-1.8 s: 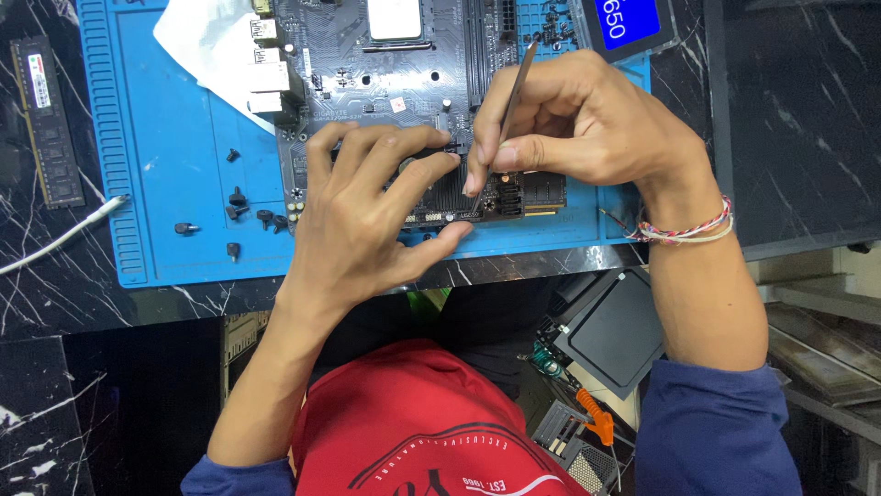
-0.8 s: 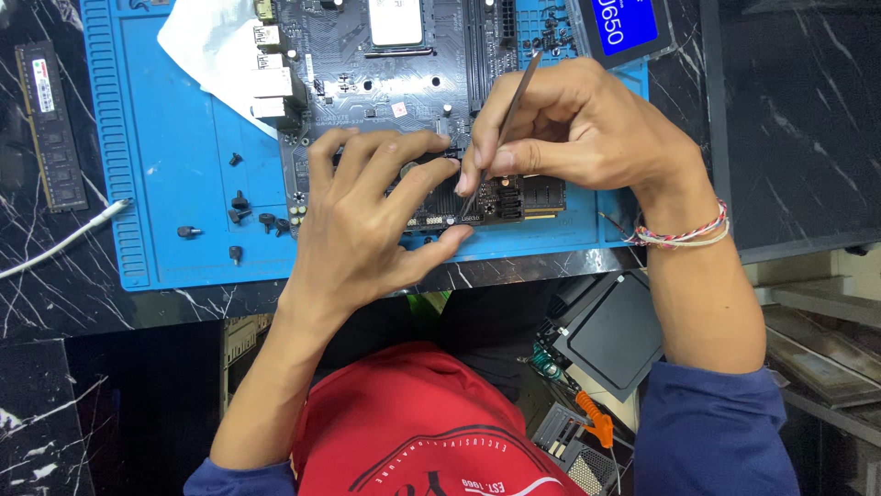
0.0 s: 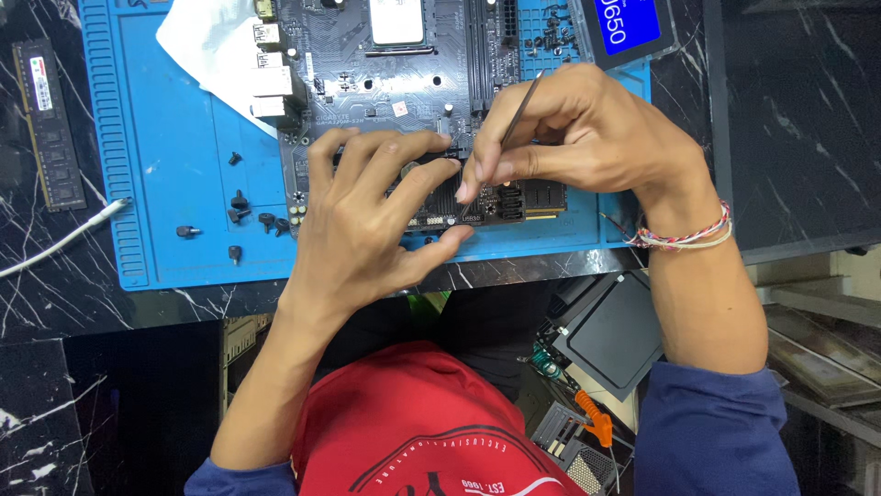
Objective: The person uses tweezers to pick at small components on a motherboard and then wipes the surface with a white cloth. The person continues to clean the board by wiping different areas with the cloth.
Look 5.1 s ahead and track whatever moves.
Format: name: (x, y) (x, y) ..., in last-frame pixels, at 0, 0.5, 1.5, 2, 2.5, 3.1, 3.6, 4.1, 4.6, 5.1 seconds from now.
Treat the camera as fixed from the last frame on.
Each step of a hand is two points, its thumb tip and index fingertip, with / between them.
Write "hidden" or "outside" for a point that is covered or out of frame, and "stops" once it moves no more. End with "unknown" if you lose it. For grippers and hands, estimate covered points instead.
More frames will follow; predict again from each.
metal tweezers: (502, 143) (504, 133) (500, 146) (505, 152) (511, 108) (382, 121) (376, 129) (369, 131) stops
left hand: (472, 220)/(450, 169) (475, 220)/(452, 169) (475, 220)/(450, 171) (472, 220)/(447, 172) (474, 225)/(450, 168) (280, 211)/(323, 199) (253, 240)/(283, 212) (296, 235)/(304, 212) (295, 234)/(303, 211) (306, 226)/(303, 211)
right hand: (487, 179)/(481, 173) (488, 167)/(481, 161) (488, 179)/(481, 176) (490, 191)/(480, 187) (497, 144)/(484, 126) (364, 159)/(359, 141) (360, 156)/(360, 140) (353, 159)/(352, 142) (350, 166)/(351, 146) (346, 169)/(348, 151)

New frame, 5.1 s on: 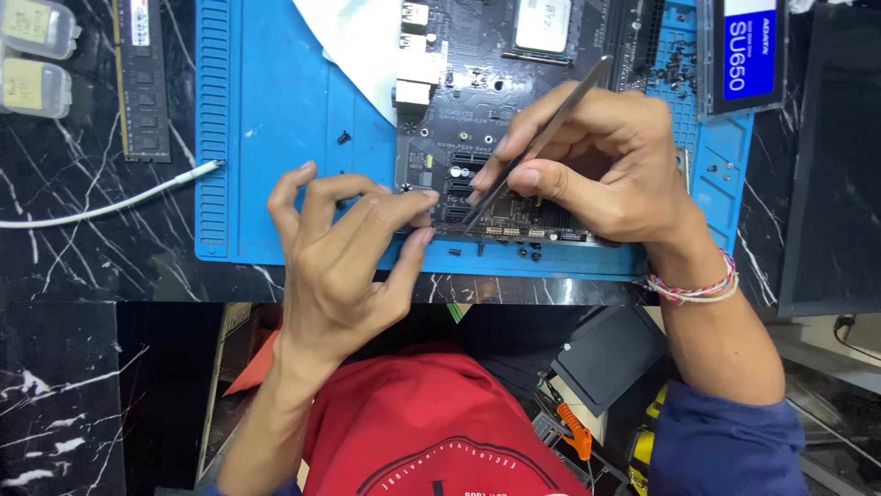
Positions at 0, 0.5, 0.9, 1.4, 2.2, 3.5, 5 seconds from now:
metal tweezers: (537, 145) (573, 128) (569, 128) (565, 136) (550, 123) (549, 129) (543, 131)
left hand: (422, 220)/(428, 205) (490, 233)/(489, 214) (498, 225)/(516, 208) (490, 220)/(518, 207) (486, 232)/(480, 183) stops
right hand: (505, 173)/(505, 154) (549, 156)/(540, 141) (551, 161)/(533, 146) (548, 163)/(529, 152) (532, 147)/(518, 144) (532, 155)/(516, 155) (525, 157)/(511, 164)

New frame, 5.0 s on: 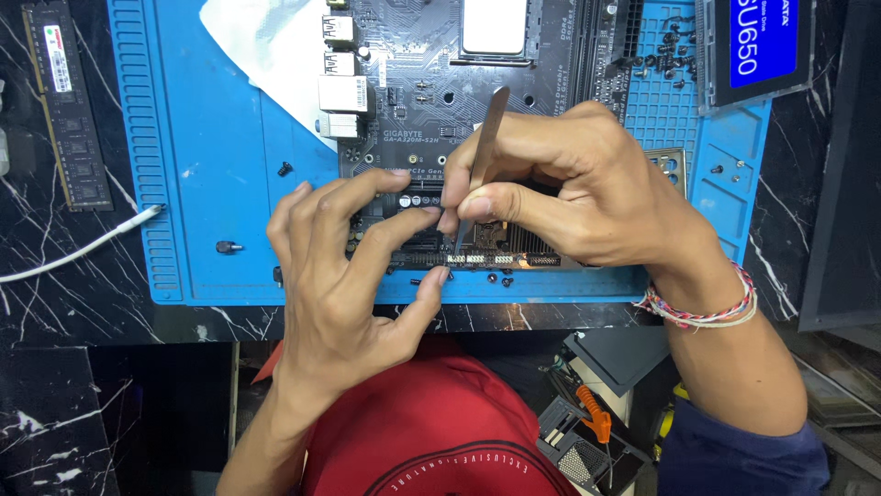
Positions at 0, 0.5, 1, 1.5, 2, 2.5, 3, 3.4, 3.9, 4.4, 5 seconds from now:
metal tweezers: (480, 168) (504, 140) (581, 116) (594, 96) (579, 105) (535, 102) (527, 104) (527, 106) (528, 105) stops
left hand: (443, 264)/(431, 218) (443, 269)/(428, 215) (432, 253)/(426, 238) (452, 213)/(446, 209) (485, 261)/(487, 225) (450, 220)/(456, 218) stops
right hand: (458, 202)/(449, 205) (481, 181)/(474, 164) (555, 123)/(546, 111) (567, 110)/(555, 100) (553, 116)/(541, 112) (509, 121)/(502, 113) (497, 124)/(495, 122) (499, 123)/(496, 116) (499, 123)/(496, 116) stops

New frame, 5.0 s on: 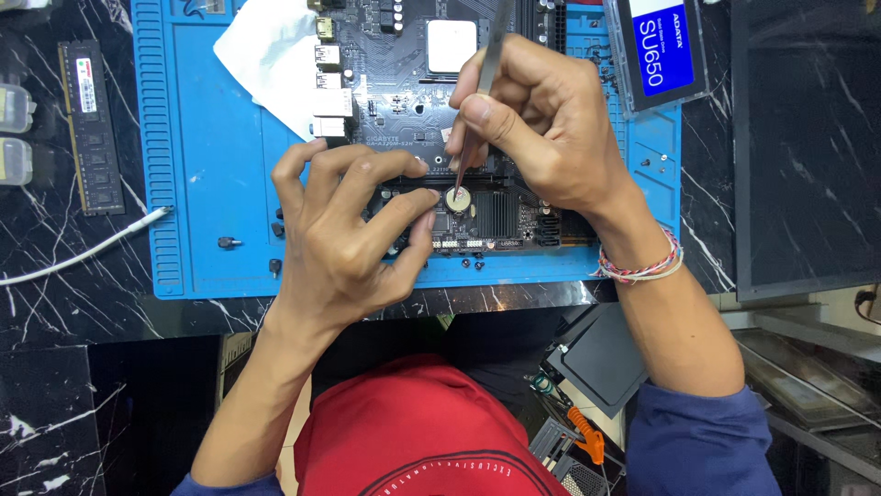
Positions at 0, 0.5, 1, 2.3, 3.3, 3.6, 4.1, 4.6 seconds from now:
metal tweezers: (483, 94) (494, 96) (463, 135) outside outside outside outside outside
left hand: (425, 202)/(430, 198) (438, 201)/(417, 218) (342, 229)/(340, 244) outside outside outside outside outside
right hand: (461, 102)/(459, 101) (455, 115)/(477, 98) (431, 151)/(438, 123) outside outside outside outside outside

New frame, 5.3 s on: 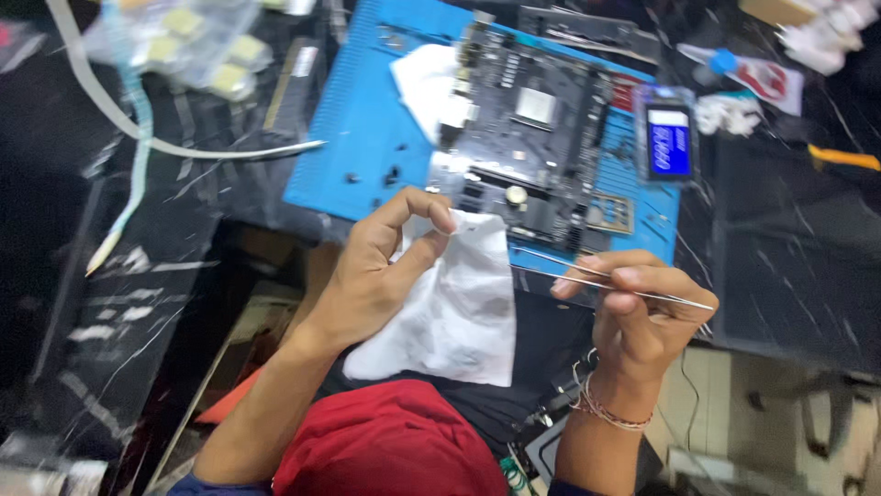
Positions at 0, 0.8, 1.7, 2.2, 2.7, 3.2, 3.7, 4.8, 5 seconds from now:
metal tweezers: (613, 284) (598, 232) (565, 248) (551, 247) (550, 252) (564, 259) (548, 256) stops
smudged white wiping cloth: (452, 306) (496, 224) (520, 192) (516, 197) stops
left hand: (440, 235)/(446, 231) (475, 202)/(500, 183) (513, 208)/(520, 201) (521, 216)/(524, 198) (520, 215)/(523, 192) (518, 213)/(518, 196) (517, 208)/(517, 195) (515, 209)/(523, 206) (515, 208)/(522, 207)
right hand: (618, 302)/(615, 279) (582, 231)/(589, 223) (553, 244)/(557, 241) (541, 250)/(547, 242) (535, 257)/(541, 247) (557, 269)/(564, 252) (539, 257)/(544, 247) stops

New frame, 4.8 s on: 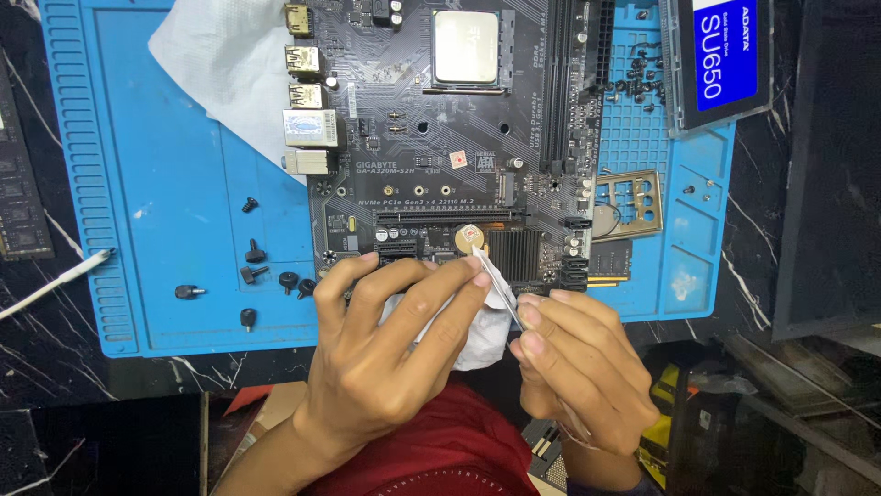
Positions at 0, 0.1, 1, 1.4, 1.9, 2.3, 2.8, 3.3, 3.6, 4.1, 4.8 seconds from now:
left hand: (472, 299)/(485, 282) (472, 295)/(483, 284) (449, 273)/(469, 252) (448, 274)/(467, 258) (430, 265)/(459, 254) (431, 266)/(458, 260) (447, 264)/(462, 259) (452, 263)/(471, 258) (453, 258)/(479, 245) (454, 253)/(469, 247) (454, 271)/(468, 258)
right hand: (525, 346)/(526, 341) (524, 340)/(527, 336) (540, 340)/(539, 328) (546, 343)/(545, 331) (538, 340)/(539, 331) (545, 349)/(546, 338) (531, 340)/(533, 332) (531, 340)/(533, 330) (538, 341)/(542, 330) (537, 344)/(540, 332) (532, 339)/(532, 328)

